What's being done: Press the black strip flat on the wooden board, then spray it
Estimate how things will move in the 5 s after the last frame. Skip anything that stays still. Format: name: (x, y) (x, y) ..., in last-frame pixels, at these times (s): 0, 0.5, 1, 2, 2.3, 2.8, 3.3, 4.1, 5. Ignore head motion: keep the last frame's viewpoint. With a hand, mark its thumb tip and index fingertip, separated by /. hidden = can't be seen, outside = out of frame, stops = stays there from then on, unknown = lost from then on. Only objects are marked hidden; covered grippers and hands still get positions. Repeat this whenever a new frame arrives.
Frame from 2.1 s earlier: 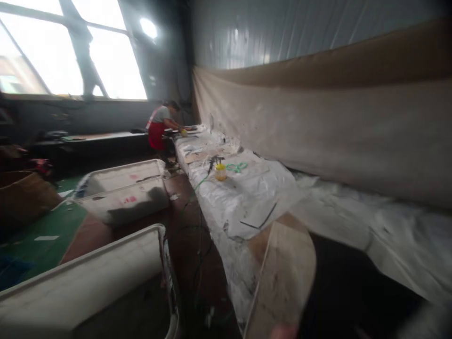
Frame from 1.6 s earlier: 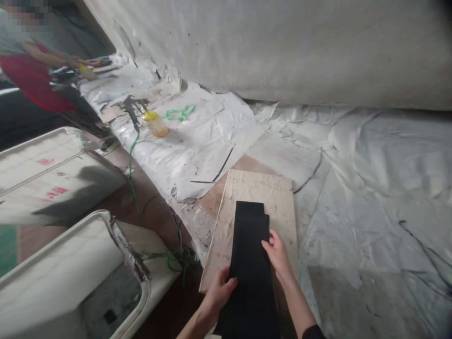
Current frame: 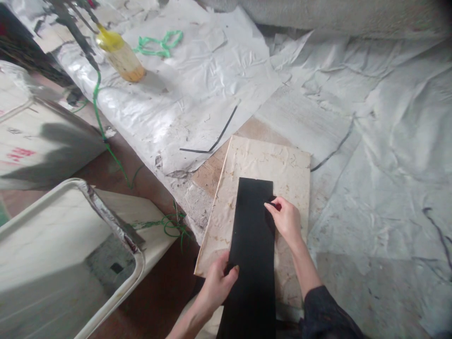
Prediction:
stack of black strips: (252, 259) (251, 257) (253, 255) (252, 252) (251, 253) (251, 254) (252, 253) (247, 253) (248, 251)
left hand: (241, 265)/(245, 255) (241, 263)/(245, 254) (242, 264)/(244, 255) (242, 262)/(244, 253) (241, 263)/(243, 251) (240, 262)/(243, 252) (240, 261)/(243, 252) (240, 261)/(243, 253) (231, 284)/(227, 279)
right hand: (267, 203)/(271, 209) (267, 204)/(271, 204) (266, 203)/(272, 202) (263, 198)/(268, 188) (261, 223)/(260, 212) (260, 235)/(263, 220) (264, 227)/(266, 216) (257, 257)/(257, 239) (257, 262)/(255, 245)

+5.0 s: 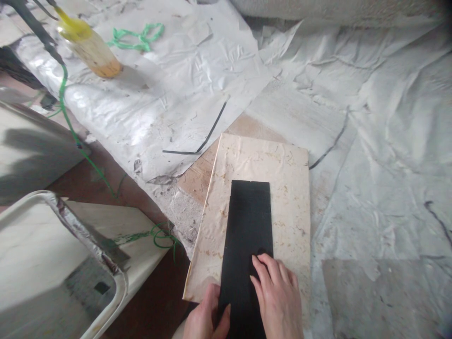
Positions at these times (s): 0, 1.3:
right hand: (257, 276)/(253, 257) (259, 220)/(264, 221)

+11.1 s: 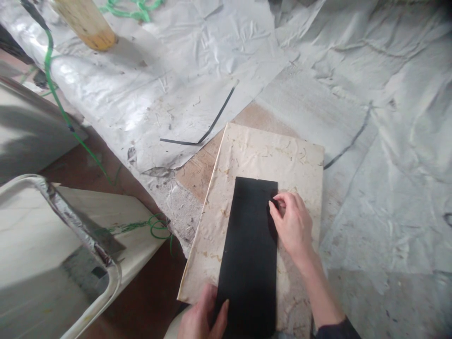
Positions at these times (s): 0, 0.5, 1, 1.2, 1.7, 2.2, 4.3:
stack of black strips: (249, 263) (247, 266) (244, 302) (243, 320) (231, 323) (237, 291) (250, 268)
left hand: (223, 301)/(219, 304) (223, 307)/(222, 305) outside outside unknown
right hand: (273, 203)/(276, 201) (257, 246)/(256, 229) (258, 244)/(256, 228) (258, 244)/(256, 228) (258, 243)/(256, 228) (258, 243)/(256, 228) (259, 232)/(258, 220)

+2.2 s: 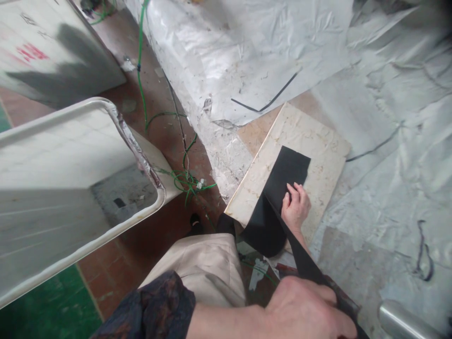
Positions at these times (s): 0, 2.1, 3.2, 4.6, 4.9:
stack of black strips: (274, 212) (277, 208) (281, 204) (284, 204) (285, 204)
left hand: outside (247, 239)/(248, 240) (269, 217)/(276, 202) stops
right hand: (287, 195)/(288, 185) (289, 189)/(291, 181) (298, 168)/(300, 170) (297, 164)/(300, 165) (297, 162)/(300, 163)

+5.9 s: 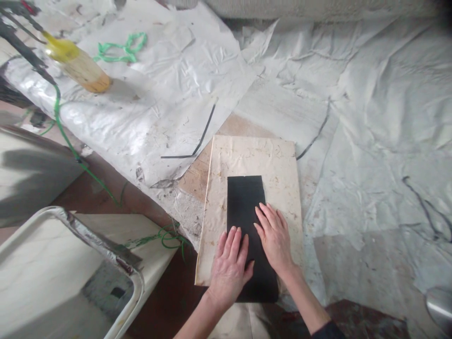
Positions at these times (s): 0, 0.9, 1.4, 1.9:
stack of black strips: (251, 240) (249, 236) (246, 191) hidden
left hand: (249, 259)/(247, 237) (247, 252)/(240, 213) (220, 213)/(215, 207) unknown

